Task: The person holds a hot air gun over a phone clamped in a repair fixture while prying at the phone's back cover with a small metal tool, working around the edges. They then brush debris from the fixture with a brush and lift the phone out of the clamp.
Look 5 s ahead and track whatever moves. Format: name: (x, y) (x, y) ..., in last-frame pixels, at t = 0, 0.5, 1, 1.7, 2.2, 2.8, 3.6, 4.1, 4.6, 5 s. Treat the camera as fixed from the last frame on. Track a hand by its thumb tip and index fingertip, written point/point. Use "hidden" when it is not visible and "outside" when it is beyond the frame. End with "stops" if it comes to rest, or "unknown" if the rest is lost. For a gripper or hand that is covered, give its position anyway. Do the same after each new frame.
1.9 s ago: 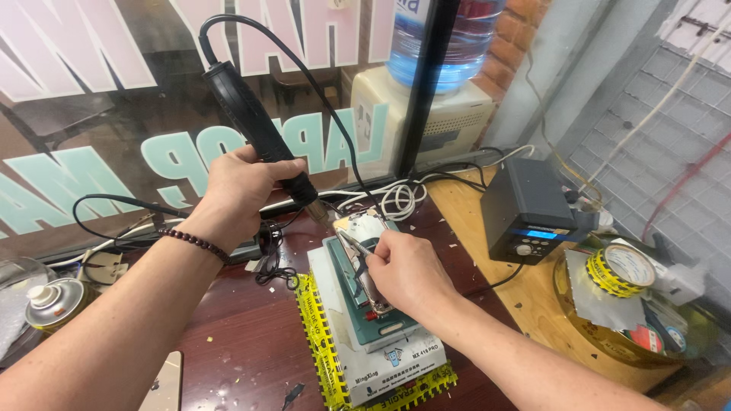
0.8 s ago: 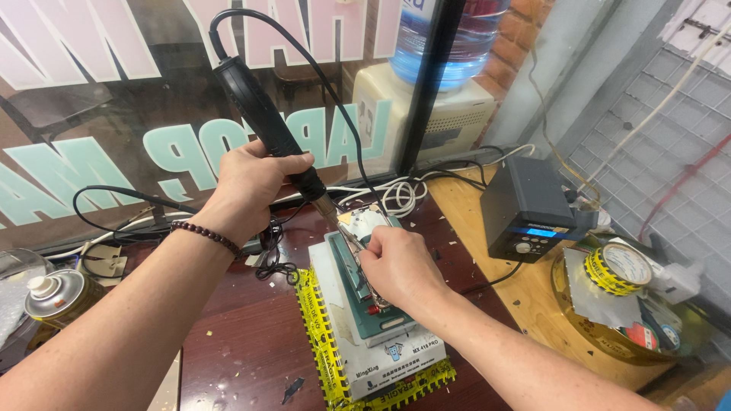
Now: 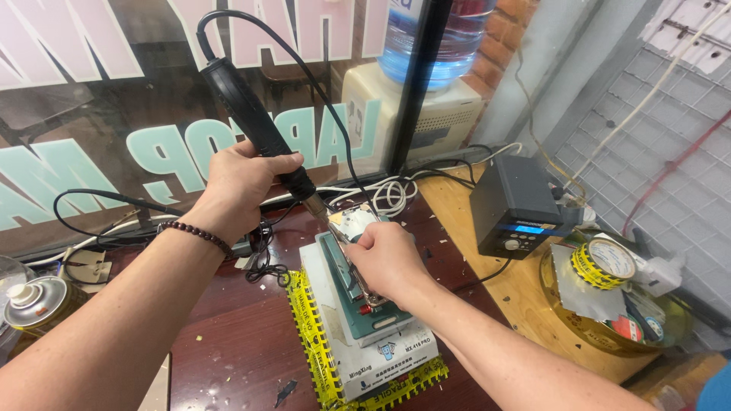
black hot air gun: (262, 135) (239, 130) (263, 127) (284, 120) (284, 118) (310, 109) (313, 105) (309, 110) (254, 123) (216, 145)
small metal pry tool: (342, 236) (347, 237) (358, 241) (367, 229) (371, 230) (380, 227) (381, 226) (384, 226) (374, 211) (362, 229)
left hand: (300, 157)/(294, 154) (281, 158)/(276, 154) (303, 152)/(297, 150) (321, 145)/(313, 140) (322, 145)/(314, 141) (345, 135)/(337, 131) (349, 132)/(340, 127) (344, 138)/(335, 133) (291, 153)/(284, 151) (256, 170)/(252, 169)
right hand: (346, 248)/(360, 259) (351, 242)/(360, 254) (367, 254)/(379, 263) (380, 238)/(389, 244) (384, 240)/(393, 247) (392, 235)/(401, 242) (392, 235)/(404, 246) (397, 231)/(405, 244) (380, 210)/(393, 219) (377, 227)/(391, 232)

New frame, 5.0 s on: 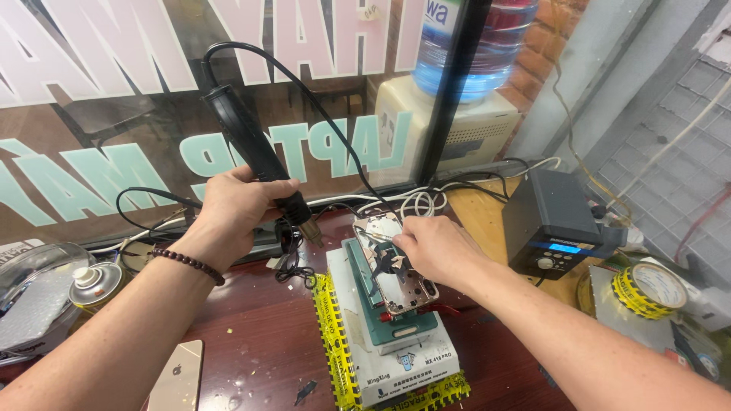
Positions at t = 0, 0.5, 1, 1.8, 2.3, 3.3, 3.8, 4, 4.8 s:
black hot air gun: (260, 160) (265, 162) (301, 146) (378, 135) (381, 133) (378, 132) (377, 133) (372, 136) (370, 130)
small metal pry tool: (384, 237) (383, 218) (423, 234) (443, 224) (442, 223) (448, 224) (440, 221) (434, 222) (431, 218)
left hand: (292, 182)/(289, 180) (296, 183)/(292, 181) (335, 167)/(329, 166) (404, 150)/(393, 148) (406, 150)/(396, 147) (407, 151)/(396, 147) (404, 153)/(393, 149) (400, 155)/(389, 151) (397, 147)/(386, 144)
right hand: (397, 237)/(411, 242) (392, 216)/(403, 221) (434, 240)/(438, 241) (449, 234)/(453, 239) (447, 232)/(453, 237) (455, 236)/(462, 240) (446, 243)/(449, 243) (441, 245)/(443, 245) (443, 227)/(444, 230)

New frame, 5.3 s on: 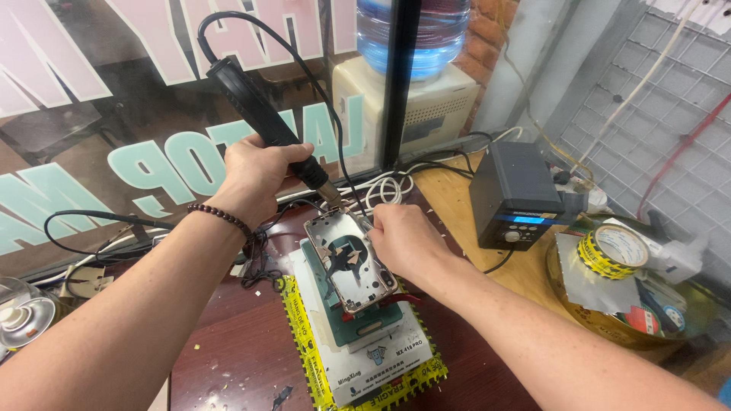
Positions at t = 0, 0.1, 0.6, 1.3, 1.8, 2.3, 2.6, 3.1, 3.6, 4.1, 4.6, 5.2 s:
black hot air gun: (272, 129) (277, 130) (288, 123) (292, 121) (226, 122) (214, 135) (219, 135) (214, 133) (217, 128) (217, 136) (167, 156) (124, 218)
small metal pry tool: (364, 223) (370, 222) (373, 220) (373, 218) (359, 210) (348, 219) (351, 213) (350, 209) (349, 209) (345, 221) (316, 235) (343, 279)
left hand: (306, 148)/(298, 145) (314, 147)/(304, 145) (326, 143)/(315, 138) (329, 142)/(317, 137) (265, 143)/(257, 137) (252, 153)/(247, 149) (259, 153)/(251, 148) (256, 151)/(249, 147) (258, 149)/(251, 144) (255, 156)/(250, 151) (210, 176)/(203, 171) (161, 233)/(161, 230)
right hand: (374, 231)/(383, 236) (382, 231)/(390, 235) (383, 228)/(395, 233) (382, 227)/(390, 234) (368, 218)/(380, 227) (358, 224)/(371, 235) (362, 218)/(374, 229) (360, 214)/(372, 224) (358, 213)/(370, 225) (356, 222)/(368, 232) (326, 237)/(342, 242) (353, 287)/(371, 299)

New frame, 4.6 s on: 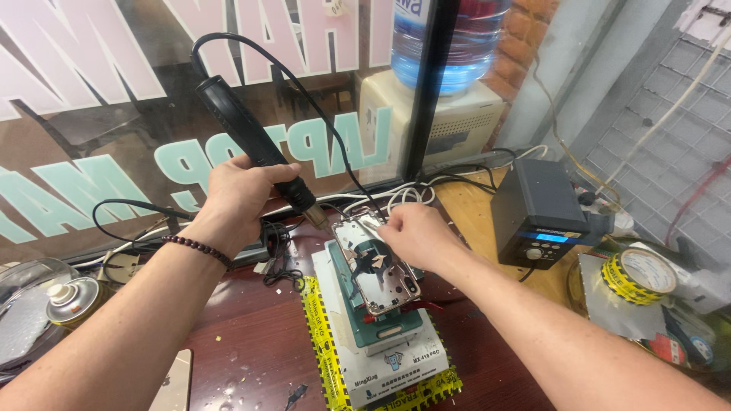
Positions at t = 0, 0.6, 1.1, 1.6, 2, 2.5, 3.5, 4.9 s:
black hot air gun: (260, 148) (223, 199) (212, 232) (231, 240) (216, 248) (220, 246) (238, 213) (215, 204)
small metal pry tool: (371, 228) (398, 268) (387, 281) (352, 315) (335, 311) (338, 318) (338, 323) (335, 306)
left hand: (294, 168)/(287, 164) (252, 213)/(250, 212) (244, 249)/(242, 246) (260, 258)/(259, 253) (249, 266)/(249, 256) (251, 266)/(252, 254) (274, 239)/(270, 233) (255, 228)/(255, 222)
right hand: (381, 231)/(394, 237) (407, 276)/(422, 288) (396, 291)/(410, 299) (370, 318)/(386, 322) (351, 316)/(371, 329) (355, 330)/(371, 334) (347, 337)/(360, 348) (347, 322)/(354, 316)

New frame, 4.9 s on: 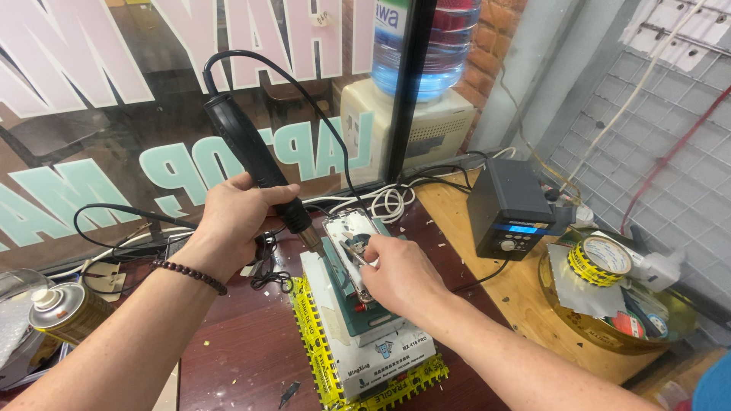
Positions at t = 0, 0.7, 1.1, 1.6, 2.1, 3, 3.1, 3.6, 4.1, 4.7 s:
black hot air gun: (260, 168) (265, 160) (265, 157) (244, 151) (241, 149) (242, 161) (241, 160) (244, 150) (245, 149) (226, 141)
small metal pry tool: (356, 256) (344, 254) (339, 251) (332, 246) (327, 238) (331, 248) (328, 246) (322, 238) (319, 236) (307, 224)
left hand: (294, 187)/(291, 185) (296, 179)/(292, 178) (295, 175)/(290, 174) (277, 171)/(274, 167) (272, 168)/(270, 164) (274, 178)/(272, 175) (273, 177)/(271, 174) (272, 166)/(268, 166) (273, 165)/(268, 165) (258, 158)/(256, 154)
right hand: (368, 267)/(372, 264) (360, 262)/(357, 263) (357, 260)/(353, 266) (348, 257)/(347, 260) (339, 245)/(338, 246) (347, 261)/(345, 258) (343, 256)/(339, 255) (335, 246)/(333, 244) (332, 244)/(328, 245) (319, 232)/(317, 232)

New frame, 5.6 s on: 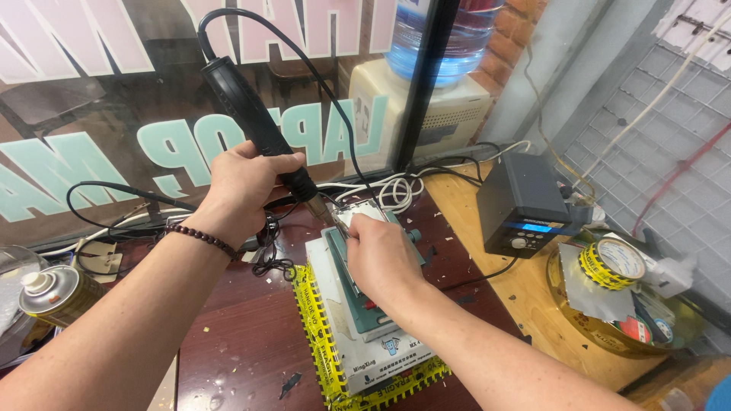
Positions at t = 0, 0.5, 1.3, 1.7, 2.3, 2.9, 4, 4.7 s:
black hot air gun: (265, 136) (256, 136) (257, 158) (263, 174) (344, 206) (310, 211) (221, 253) (217, 237)
small metal pry tool: (343, 228) (342, 227) (345, 232) (360, 250) (424, 315) (397, 323) (337, 385) (339, 360)
left hand: (299, 156)/(294, 153) (293, 156)/(289, 153) (289, 176)/(285, 174) (296, 198)/(293, 193) (377, 234)/(372, 228) (348, 236)/(342, 231) (267, 282)/(264, 272) (261, 266)/(260, 256)
right hand: (352, 237)/(352, 240) (353, 237)/(354, 236) (355, 239)/(358, 236) (376, 258)/(374, 263) (442, 328)/(421, 315) (415, 332)/(399, 320) (351, 410)/(343, 394) (352, 372)/(345, 354)

